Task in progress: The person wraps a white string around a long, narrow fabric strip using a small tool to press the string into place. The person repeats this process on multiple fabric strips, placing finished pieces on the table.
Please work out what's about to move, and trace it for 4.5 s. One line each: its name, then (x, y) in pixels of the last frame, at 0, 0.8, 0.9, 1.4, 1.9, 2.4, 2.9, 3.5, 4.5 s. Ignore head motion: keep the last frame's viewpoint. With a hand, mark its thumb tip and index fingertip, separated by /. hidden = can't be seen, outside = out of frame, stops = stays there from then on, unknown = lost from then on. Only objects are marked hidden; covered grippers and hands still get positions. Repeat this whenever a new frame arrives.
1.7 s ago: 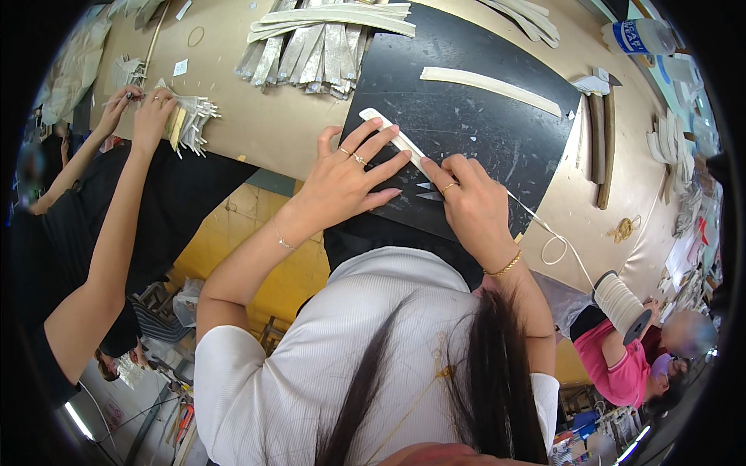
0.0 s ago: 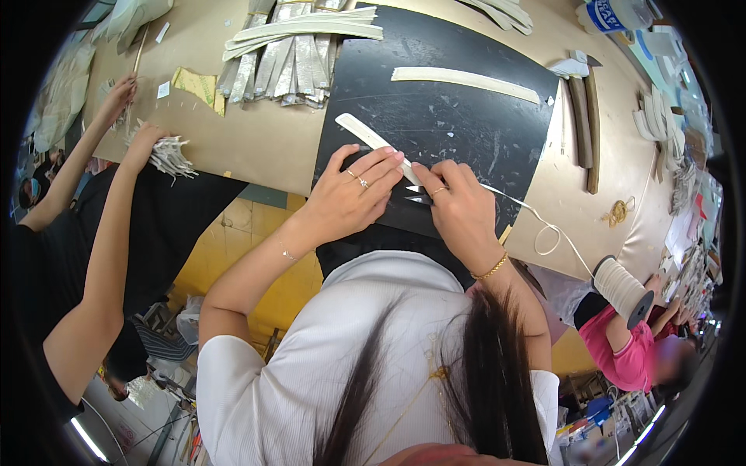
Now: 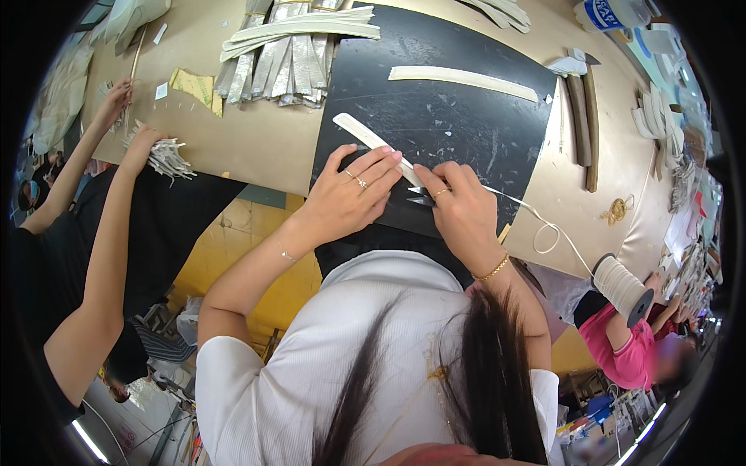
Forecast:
cream fabric strip: (392, 155) (394, 156) (394, 155) (394, 156) (378, 154) (379, 155) (378, 156) (380, 155) (432, 183)
small purple thread snips: (422, 196) (436, 215) (436, 215) (433, 215) (427, 198) (453, 223) (450, 224) (451, 228) (470, 210)
white string: (539, 216) (538, 215) (538, 215) (536, 215) (516, 199) (543, 229) (542, 229) (544, 229) (548, 231)
left hand: (380, 194)/(398, 168) (390, 199)/(406, 163) (391, 200)/(408, 165) (400, 208)/(421, 175) (392, 206)/(411, 179) (397, 206)/(417, 172) (401, 208)/(421, 178) (409, 198)/(427, 171) (435, 178)/(424, 181)
right hand: (434, 191)/(418, 167) (449, 209)/(433, 186) (449, 209)/(432, 186) (448, 209)/(432, 185) (439, 192)/(422, 171) (468, 214)/(446, 190) (466, 215)/(444, 192) (462, 217)/(447, 190) (475, 193)/(462, 186)

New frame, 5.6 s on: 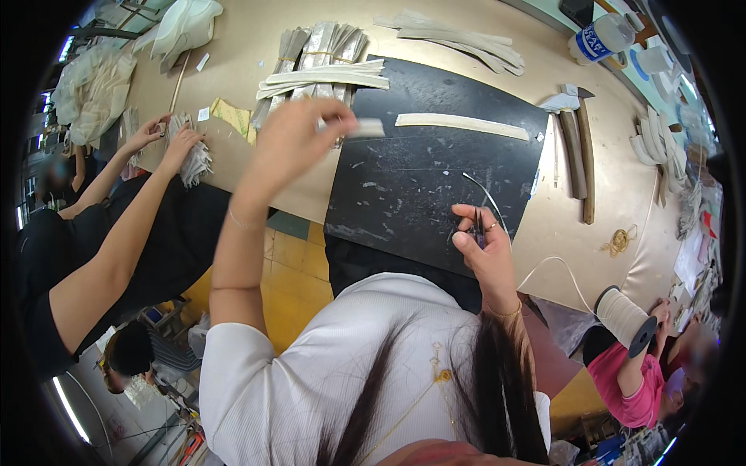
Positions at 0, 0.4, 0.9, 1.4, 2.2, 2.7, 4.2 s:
cream fabric strip: (356, 127) (318, 71) (327, 75) stops
cream fabric strip: (465, 122) (465, 122) (465, 122) (446, 179) (450, 182) (450, 183) (444, 180)
small purple thread snips: (478, 228) (509, 214) (509, 203) (479, 192) (462, 159) (457, 160) (465, 176)
white string: (501, 221) (490, 199) (480, 182) (549, 255) (497, 223) (495, 220) (544, 251)
left hand: (355, 126)/(352, 124) (397, 99)/(394, 82) (453, 173)/(454, 131) (429, 208)/(426, 171) (415, 205)/(410, 170) (414, 207)/(411, 170) (415, 204)/(416, 164)
right hand: (452, 233)/(454, 211) (487, 209)/(503, 198) (487, 196)/(493, 192) (453, 186)/(456, 188) (439, 163)/(447, 178) (437, 166)/(445, 181) (444, 170)/(453, 184)

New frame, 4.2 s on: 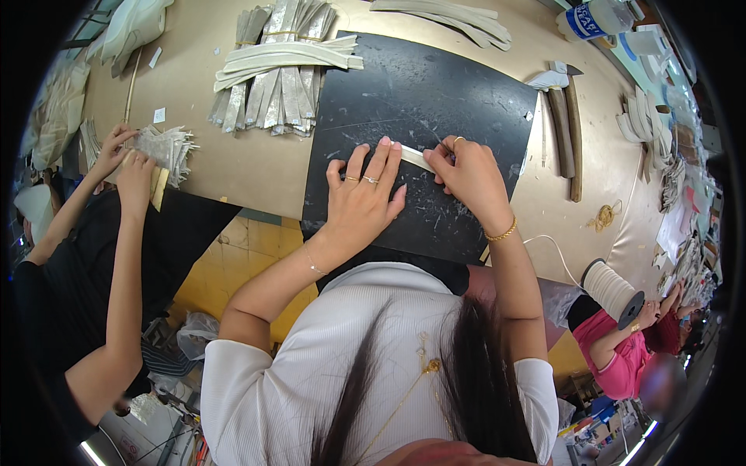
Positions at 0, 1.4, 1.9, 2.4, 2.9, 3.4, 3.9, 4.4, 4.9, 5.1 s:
cream fabric strip: (429, 164) (424, 154) (444, 161) (445, 165) (440, 166) stops
small purple thread snips: (450, 157) hidden hidden hidden (489, 169) (480, 169) (476, 164) (472, 159) (514, 179) (514, 179)
white string: (536, 236) (549, 251) (557, 258) (553, 249) (548, 240) (546, 238) (543, 236) (543, 237) (563, 256) (563, 254)
left hand: (397, 189)/(397, 147) (416, 193)/(424, 168) (417, 191)/(425, 166) (414, 192)/(423, 165) (404, 191)/(416, 167) (408, 189)/(420, 156) (421, 190)/(436, 161) (438, 204)/(448, 169) stops
right hand: (427, 152)/(437, 165) (428, 144)/(441, 152) (465, 159)/(473, 165) unknown

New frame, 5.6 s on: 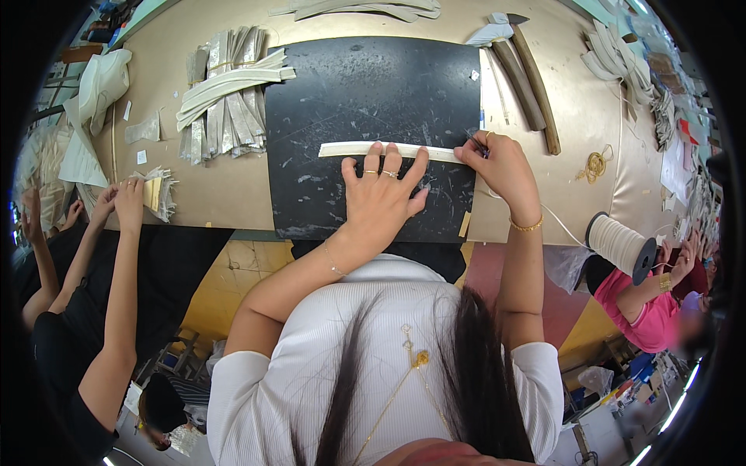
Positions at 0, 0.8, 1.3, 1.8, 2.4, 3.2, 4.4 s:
small purple thread snips: (478, 144) (474, 143) (496, 157) (498, 153) (471, 190) (463, 192) hidden
white string: (549, 212) (546, 207) (556, 217) (556, 215) (541, 203) (536, 202) (568, 223)
left hand: (420, 190)/(423, 151) (429, 196)/(418, 149) (447, 207)/(453, 170) (449, 198)/(456, 156) (449, 195)/(457, 155) (444, 188)/(458, 156) (425, 166)/(437, 147)
right hand: (456, 150)/(472, 157) (454, 151)/(470, 154) (469, 152)/(481, 157) (473, 150)/(484, 153) (472, 194)/(466, 163) (469, 198)/(462, 163) (476, 193)/(465, 158)

